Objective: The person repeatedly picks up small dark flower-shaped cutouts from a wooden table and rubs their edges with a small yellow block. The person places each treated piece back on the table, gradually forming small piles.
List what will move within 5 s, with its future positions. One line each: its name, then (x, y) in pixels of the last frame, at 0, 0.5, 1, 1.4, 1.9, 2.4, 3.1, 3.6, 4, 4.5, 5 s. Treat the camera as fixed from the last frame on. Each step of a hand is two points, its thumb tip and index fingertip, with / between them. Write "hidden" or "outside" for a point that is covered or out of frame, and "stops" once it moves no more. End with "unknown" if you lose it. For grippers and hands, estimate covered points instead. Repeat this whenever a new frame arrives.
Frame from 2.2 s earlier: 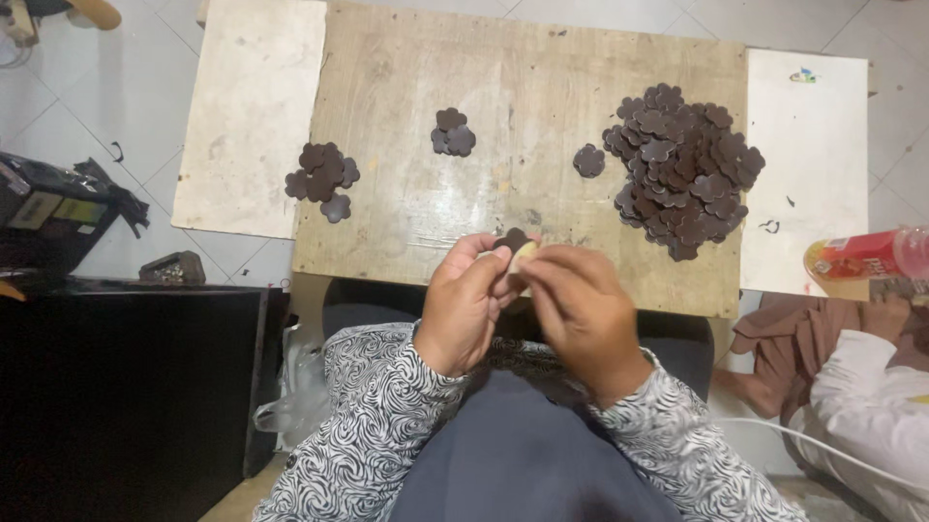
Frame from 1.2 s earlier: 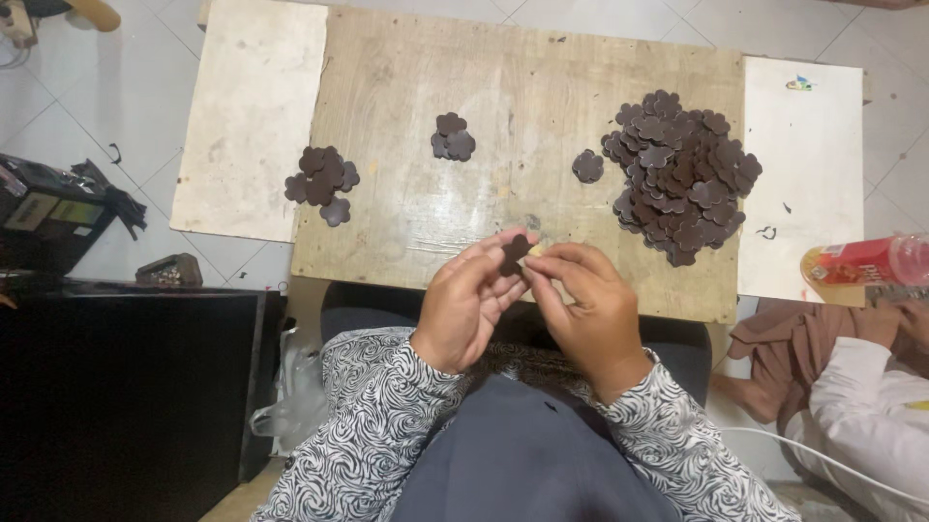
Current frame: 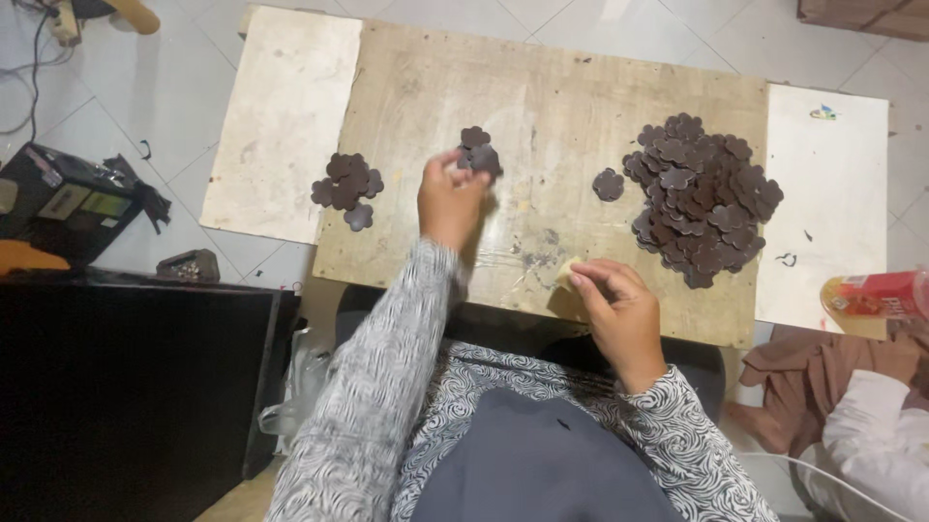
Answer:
small yellow block: (569, 271) (570, 272) (566, 279) (532, 282) (541, 274) (562, 270) (541, 281) (569, 261) (571, 266) (561, 267) (551, 266)
dark brown flower cutout: (359, 216) (360, 215) (436, 234) (460, 247) (495, 267) (537, 290) (531, 265) (548, 275) (544, 279) (531, 284) (519, 263)
left hand: (487, 179)/(461, 154) (389, 223)/(357, 207) (418, 236)/(423, 242) (516, 297)/(522, 274) (527, 308)/(534, 263) (521, 298)/(512, 240) (513, 280)/(508, 234) (535, 291)/(540, 262) (534, 292)/(536, 276) (529, 286)/(527, 253) (513, 262)/(509, 243)
right hand: (577, 278)/(577, 267) (580, 274)/(577, 265) (584, 280)/(574, 270) (543, 310)/(547, 287) (549, 299)/(547, 273) (567, 290)/(565, 267) (552, 303)/(551, 285) (567, 285)/(575, 266) (578, 288)/(584, 270) (566, 292)/(572, 272) (559, 288)/(558, 272)

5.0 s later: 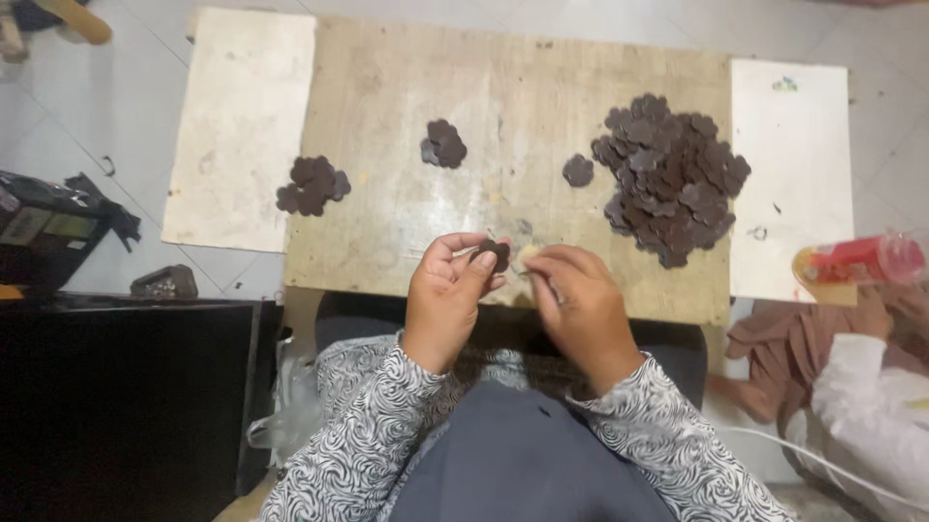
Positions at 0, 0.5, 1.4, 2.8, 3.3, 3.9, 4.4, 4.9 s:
small yellow block: (527, 257) (564, 256) (561, 244) (564, 245) (540, 270) (567, 256) (553, 269) (534, 260)
dark brown flower cutout: (492, 257) (436, 164) stops
dark brown flower cutout: hidden hidden (441, 214) (528, 272) (527, 260) (519, 264) (524, 270) (526, 270)
left hand: (488, 255)/(483, 236) (438, 178)/(418, 148) (414, 210)/(440, 205) (516, 281)/(535, 256) (517, 269)/(536, 241) (508, 270)/(508, 256) (522, 277)/(522, 241) (529, 277)/(543, 256)
right hand: (536, 278)/(534, 262) (572, 266)/(573, 255) (575, 248)/(572, 236) (570, 265)/(576, 253) (546, 286)/(552, 271) (594, 265)/(589, 251) (556, 285)/(564, 250) (549, 274)/(552, 255)

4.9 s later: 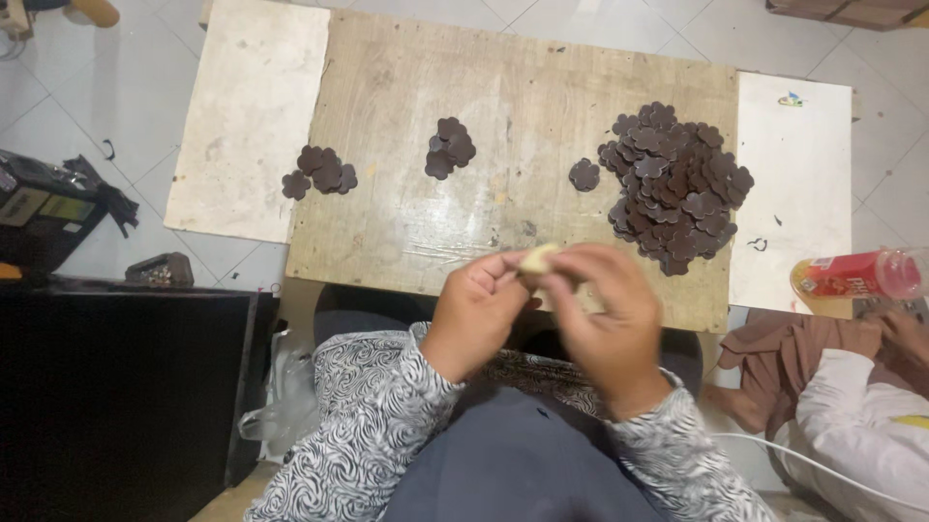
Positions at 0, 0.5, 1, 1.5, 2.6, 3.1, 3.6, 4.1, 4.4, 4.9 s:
small yellow block: (539, 261) (535, 268) (566, 260) (563, 265) (534, 260) (528, 267) (566, 261) (567, 269) (579, 255) (548, 255)
dark brown flower cutout: (530, 271) (532, 271) (534, 272) (531, 280) (530, 284) (515, 262) (483, 221) (444, 150) stops
dark brown flower cutout: (327, 177) (327, 177) (327, 177) (327, 177) (327, 177) (327, 177) (327, 177) (320, 181) (316, 183) (469, 244)
left hand: (532, 278)/(546, 257) (533, 286)/(545, 257) (523, 285)/(536, 256) (525, 283)/(530, 265) (529, 284)/(541, 253) (503, 273)/(521, 259) (472, 234)/(476, 225) (384, 184)/(354, 165) (339, 185)/(323, 173) (456, 243)/(477, 246)
right hand: (552, 276)/(556, 256) (553, 273)/(554, 256) (569, 271)/(571, 254) (568, 283)/(582, 253) (548, 275)/(546, 258) (537, 285)/(534, 266) (572, 264)/(572, 252) (575, 274)/(575, 263) (585, 268)/(587, 245) (554, 273)/(561, 250)

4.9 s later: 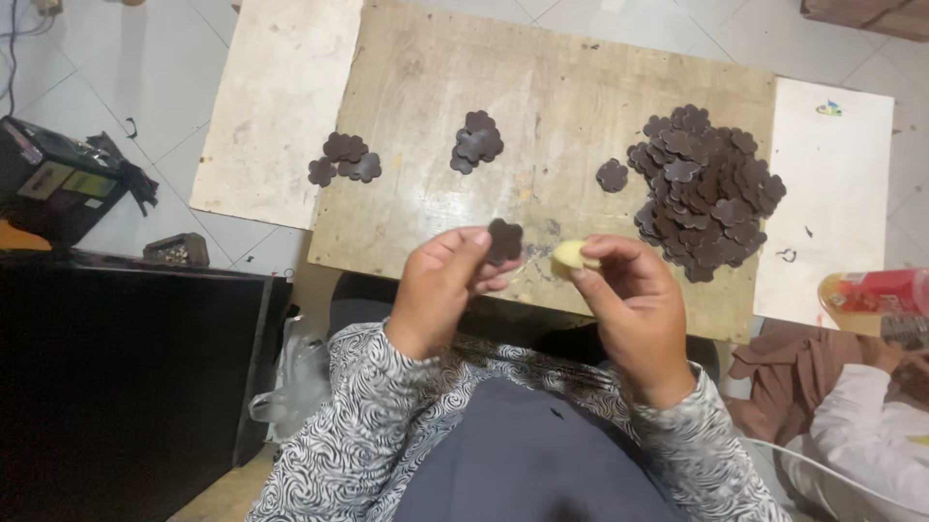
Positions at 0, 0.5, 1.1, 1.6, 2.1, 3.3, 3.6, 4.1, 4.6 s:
small yellow block: (573, 255) (547, 257) (541, 257) (554, 244) (535, 265) (565, 252) (554, 270) (573, 262) (559, 250)
dark brown flower cutout: (502, 241) (543, 257) (549, 266) (553, 273) (531, 263) (548, 256) stops
left hand: (479, 238)/(500, 243) (526, 277)/(542, 260) (525, 278)/(546, 255) (522, 280)/(543, 263) (513, 262)/(536, 244) (520, 263)/(538, 252) (531, 273)/(542, 259) (532, 261)/(549, 251) (534, 272)/(550, 254)
right hand: (578, 274)/(587, 251) (559, 275)/(551, 258) (558, 262)/(558, 247) (562, 257)/(560, 241) (554, 273)/(554, 257) (575, 259)/(574, 244) (572, 280)/(571, 257) (577, 268)/(580, 250) (567, 265)/(570, 248)

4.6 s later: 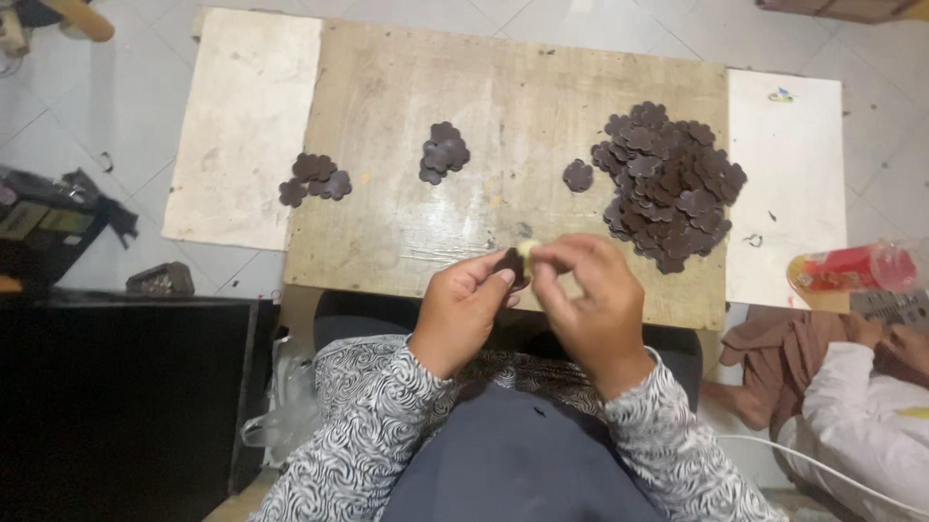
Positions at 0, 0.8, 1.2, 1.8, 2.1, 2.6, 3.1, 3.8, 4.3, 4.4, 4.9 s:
small yellow block: (528, 252) (533, 261) (530, 260) (518, 260) (513, 262) (533, 268) (551, 274) (545, 263) (549, 310) (553, 307) (559, 273)
dark brown flower cutout: (511, 265) (510, 273) (502, 261) (508, 275) (509, 276) (511, 279) (513, 281) (516, 288) (520, 296) (531, 298) (532, 279)
left hand: (509, 276)/(524, 257) (499, 277)/(520, 266) (476, 267)/(505, 258) (496, 264)/(525, 253) (508, 277)/(528, 264) (505, 280)/(530, 271) (499, 289)/(523, 266) (511, 297)/(524, 282) (512, 296)/(507, 304) (518, 298)/(514, 304) (516, 298)/(511, 293)
right hand: (538, 267)/(539, 250) (548, 274)/(547, 257) (538, 276)/(539, 259) (537, 274)/(536, 257) (528, 278)/(525, 258) (528, 289)/(526, 272) (564, 272)/(557, 259) (557, 272)/(552, 259) (573, 292)/(564, 277) (563, 292)/(564, 277) (546, 283)/(546, 264)

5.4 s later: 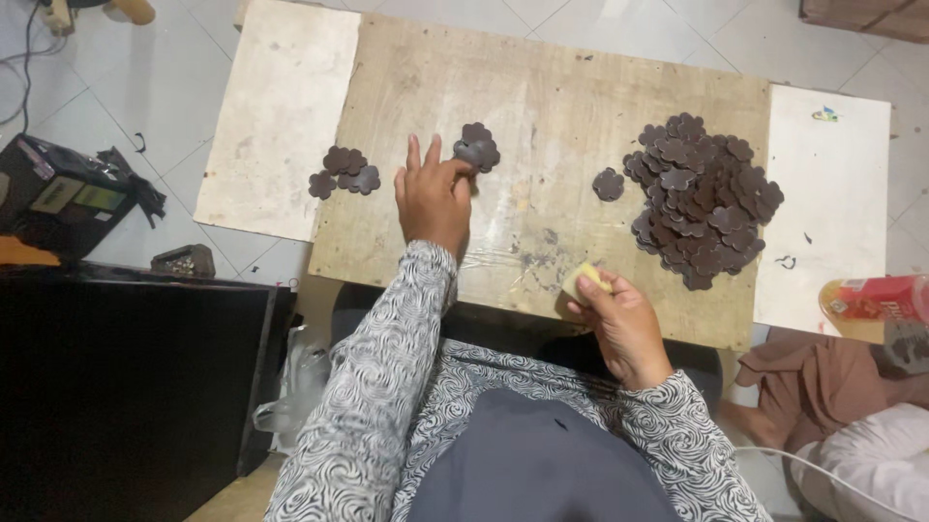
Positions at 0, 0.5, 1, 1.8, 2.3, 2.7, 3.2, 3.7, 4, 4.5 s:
small yellow block: (584, 281) (591, 281) (592, 279) (572, 285) (547, 282) (542, 274) (557, 273) (550, 276) (553, 274) (523, 288)
dark brown flower cutout: (364, 178) (363, 178) (362, 181) (495, 268) (546, 295) (549, 299) (543, 290) (535, 282) (532, 279) (532, 274)
left hand: (459, 180)/(466, 178) (387, 183)/(363, 167) (385, 188)/(365, 184) (479, 263)/(488, 271) (530, 303)/(546, 271) (533, 307)/(553, 282) (527, 298)/(546, 268) (523, 293)/(540, 267) (521, 289)/(539, 265) (506, 270)/(535, 265)
right hand: (587, 280)/(582, 271) (595, 275)/(586, 273) (598, 273)/(587, 273) (574, 296)/(581, 279) (563, 298)/(565, 278) (557, 286)/(557, 270) (568, 285)/(567, 266) (565, 295)/(563, 277) (566, 297)/(565, 276) (532, 321)/(525, 296)

